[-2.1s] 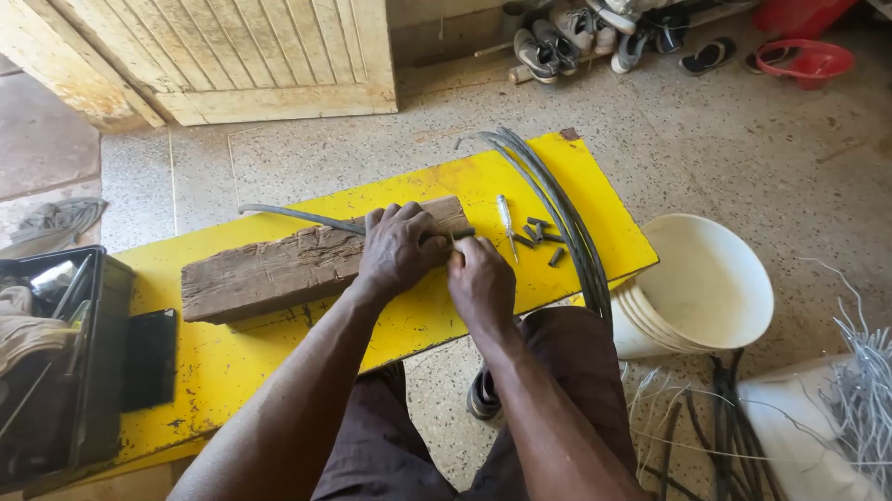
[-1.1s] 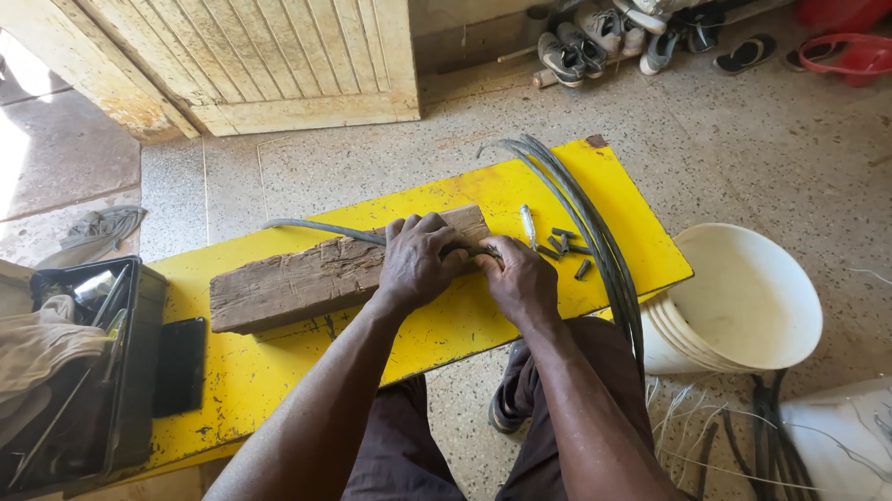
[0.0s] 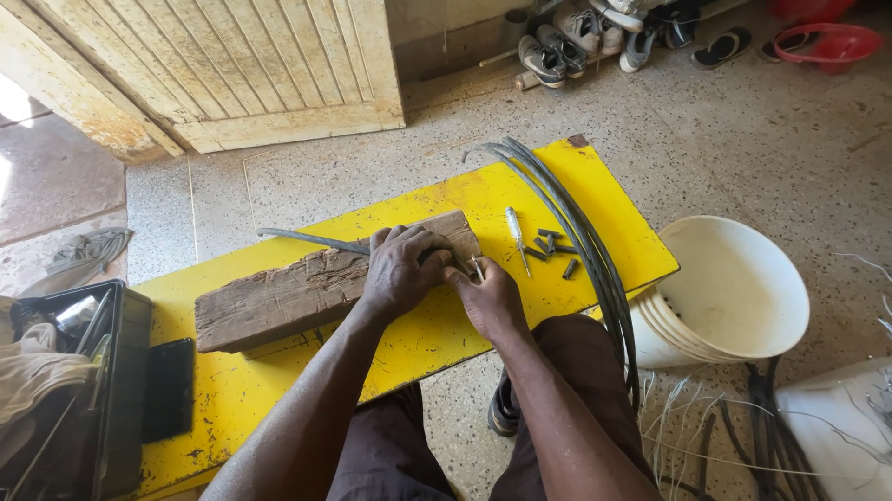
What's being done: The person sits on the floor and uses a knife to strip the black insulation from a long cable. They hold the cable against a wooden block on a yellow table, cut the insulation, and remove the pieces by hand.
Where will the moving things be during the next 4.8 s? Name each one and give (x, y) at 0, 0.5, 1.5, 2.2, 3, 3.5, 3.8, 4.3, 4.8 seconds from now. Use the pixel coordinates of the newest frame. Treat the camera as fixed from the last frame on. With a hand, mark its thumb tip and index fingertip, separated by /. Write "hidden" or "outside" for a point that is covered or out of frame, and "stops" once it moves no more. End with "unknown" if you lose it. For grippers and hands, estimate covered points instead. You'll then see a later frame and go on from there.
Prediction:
single black insulated cable: (360, 249) (365, 248) (366, 255) (366, 258) (349, 269) stops
small metal knife blade: (478, 270) (501, 267) (541, 263) (505, 252) (504, 254) (525, 265) (527, 265) (518, 264) (488, 264)
short black insulation piece: (464, 267) (489, 263) (533, 255) hidden hidden hidden hidden hidden hidden
left hand: (451, 255)/(450, 249) (455, 256)/(452, 249) (457, 257)/(460, 248) (455, 257)/(462, 250) (448, 262)/(442, 260) (446, 265)/(439, 263) (445, 265)/(440, 259) stops
right hand: (440, 268)/(460, 277) (482, 247)/(476, 275) (518, 261)/(521, 275) (483, 244)/(480, 240) (480, 246)/(479, 241) (530, 264)/(519, 263) (528, 280)/(530, 266) (519, 277)/(519, 262) (493, 272)/(487, 258)

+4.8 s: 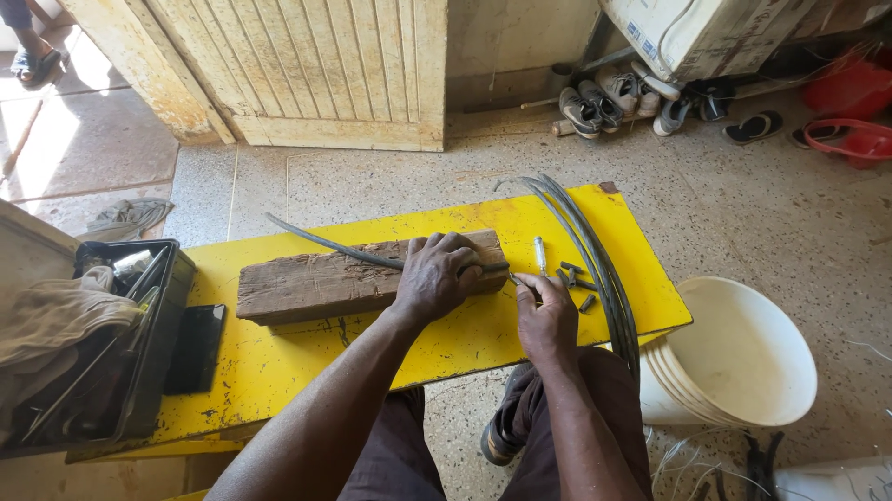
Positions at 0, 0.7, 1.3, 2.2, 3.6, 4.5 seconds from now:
small metal knife blade: (517, 281) (490, 260) (485, 262) (488, 259) (486, 265) hidden
right hand: (521, 289)/(517, 275) (491, 273)/(494, 259) (487, 268)/(485, 259) (491, 272)/(488, 263) (490, 275)/(486, 271) (493, 275)/(485, 271)

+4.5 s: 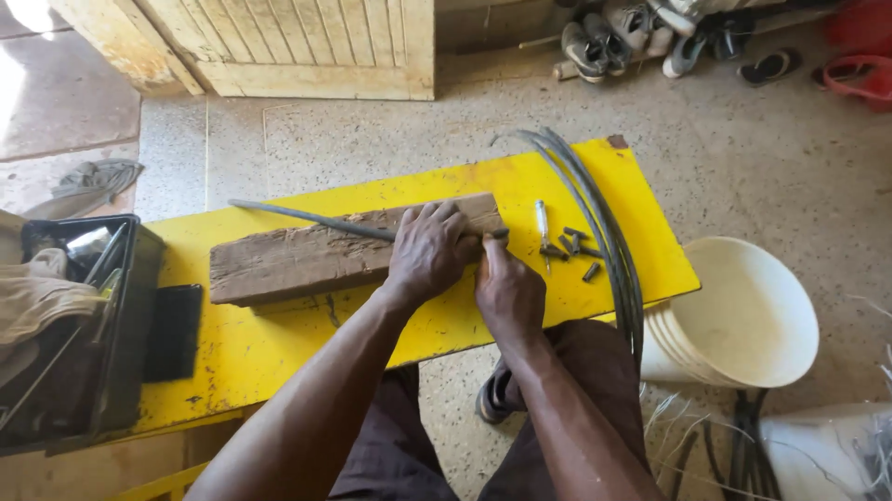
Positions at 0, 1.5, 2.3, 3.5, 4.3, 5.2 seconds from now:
small metal knife blade: hidden (509, 262) (497, 254) (581, 260) hidden (577, 279)
left hand: (478, 244)/(463, 239) (483, 250)/(477, 241) (483, 257)/(477, 246) (488, 241)/(485, 227) (476, 245)/(478, 237) (471, 237)/(470, 232)
right hand: (490, 252)/(482, 247) (490, 255)/(493, 251) (484, 260)/(477, 277) (576, 256)/(553, 290) (589, 254)/(547, 276) (598, 264)/(556, 293)

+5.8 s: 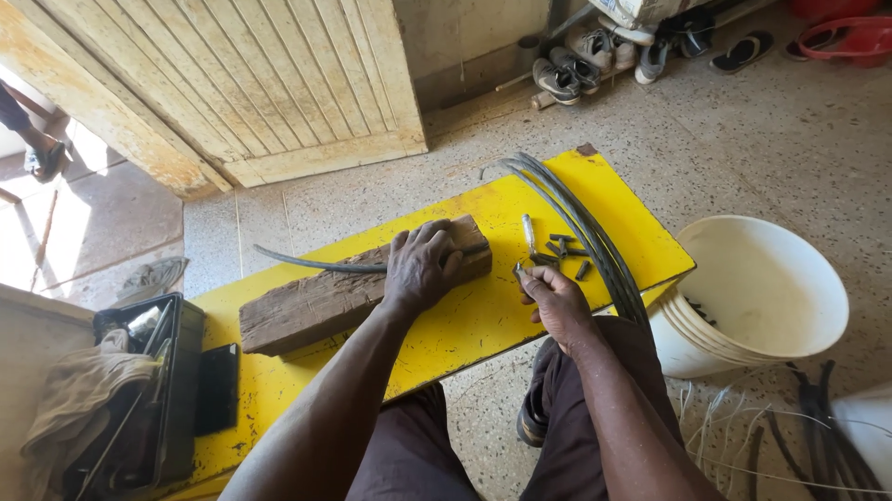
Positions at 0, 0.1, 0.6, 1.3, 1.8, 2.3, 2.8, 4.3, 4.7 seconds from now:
small metal knife blade: (521, 273) (518, 272) (509, 262) (472, 250) (473, 247) (466, 250) (460, 247) hidden (463, 249)
right hand: (523, 280)/(522, 275) (523, 277)/(523, 271) (511, 275)/(515, 266) (472, 260)/(475, 248) (479, 257)/(476, 245) (470, 256)/(467, 247) (464, 250)/(463, 243) (464, 247)/(461, 247) (469, 257)/(465, 257)

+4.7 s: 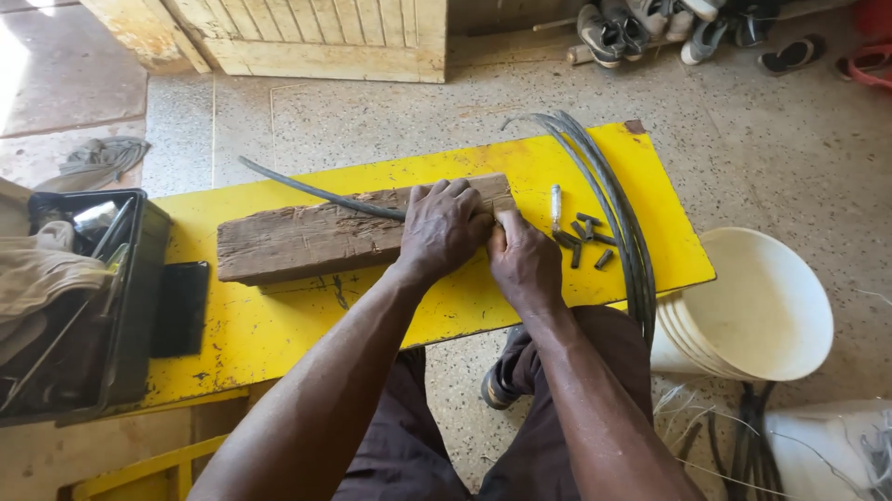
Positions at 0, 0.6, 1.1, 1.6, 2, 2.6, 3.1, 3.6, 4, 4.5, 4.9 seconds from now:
small metal knife blade: (495, 216) hidden hidden hidden (507, 232) (537, 224) (500, 243) (522, 237) (559, 239) (606, 241) (644, 243)
short black insulation piece: hidden hidden hidden hidden hidden hidden (488, 232) (501, 231) (566, 251) (591, 234) (568, 236)
left hand: (493, 223)/(473, 219) (492, 224)/(473, 220) (488, 222)/(473, 218) (488, 220)/(474, 217) (486, 218)/(477, 215) (489, 223)/(485, 214) (488, 224)/(486, 217) (488, 232)/(487, 223) (494, 229)/(492, 219) (502, 216)/(503, 208) (483, 211)/(489, 202)
right hand: (500, 227)/(494, 226) (500, 230)/(494, 229) (500, 229)/(493, 229) (504, 236)/(495, 230) (516, 247)/(510, 237) (540, 237)/(536, 227) (480, 241)/(485, 260) (503, 231)/(502, 255) (573, 237)/(563, 256) (618, 226)/(610, 245) (630, 226)/(619, 249)

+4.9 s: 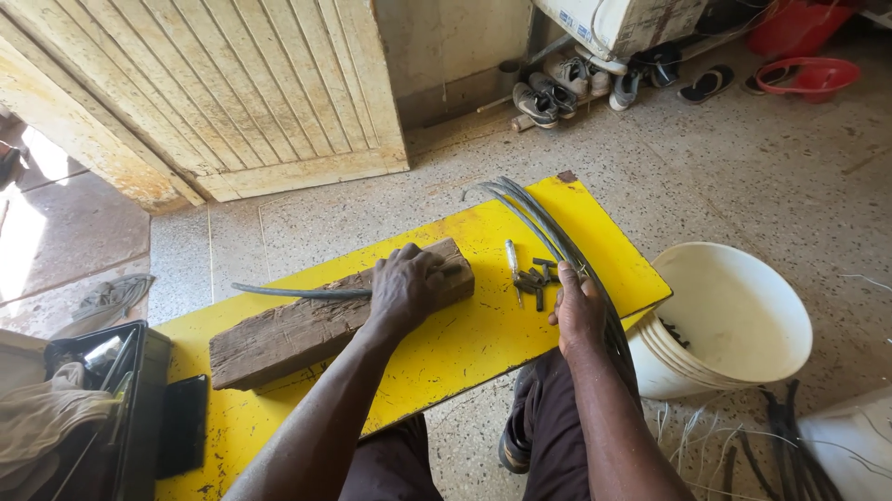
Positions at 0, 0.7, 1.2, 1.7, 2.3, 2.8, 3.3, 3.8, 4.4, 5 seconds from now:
small metal knife blade: (581, 274) (533, 280) (493, 318) (503, 321) (485, 300) (457, 275) (445, 273) stops
left hand: (435, 276)/(442, 266) (445, 282)/(443, 276) (441, 283)/(443, 278) (430, 281)/(439, 278) (440, 288)/(433, 278) (438, 305)/(436, 276) (438, 299)/(438, 275) (439, 297)/(440, 270) (440, 296)/(441, 271) (428, 262)/(422, 262)
right hand: (564, 262)/(563, 284) (510, 283)/(514, 281) (497, 331)/(486, 324) (504, 332)/(496, 326) (488, 314)/(493, 302) (461, 285)/(462, 273) (449, 283)/(445, 266) stops

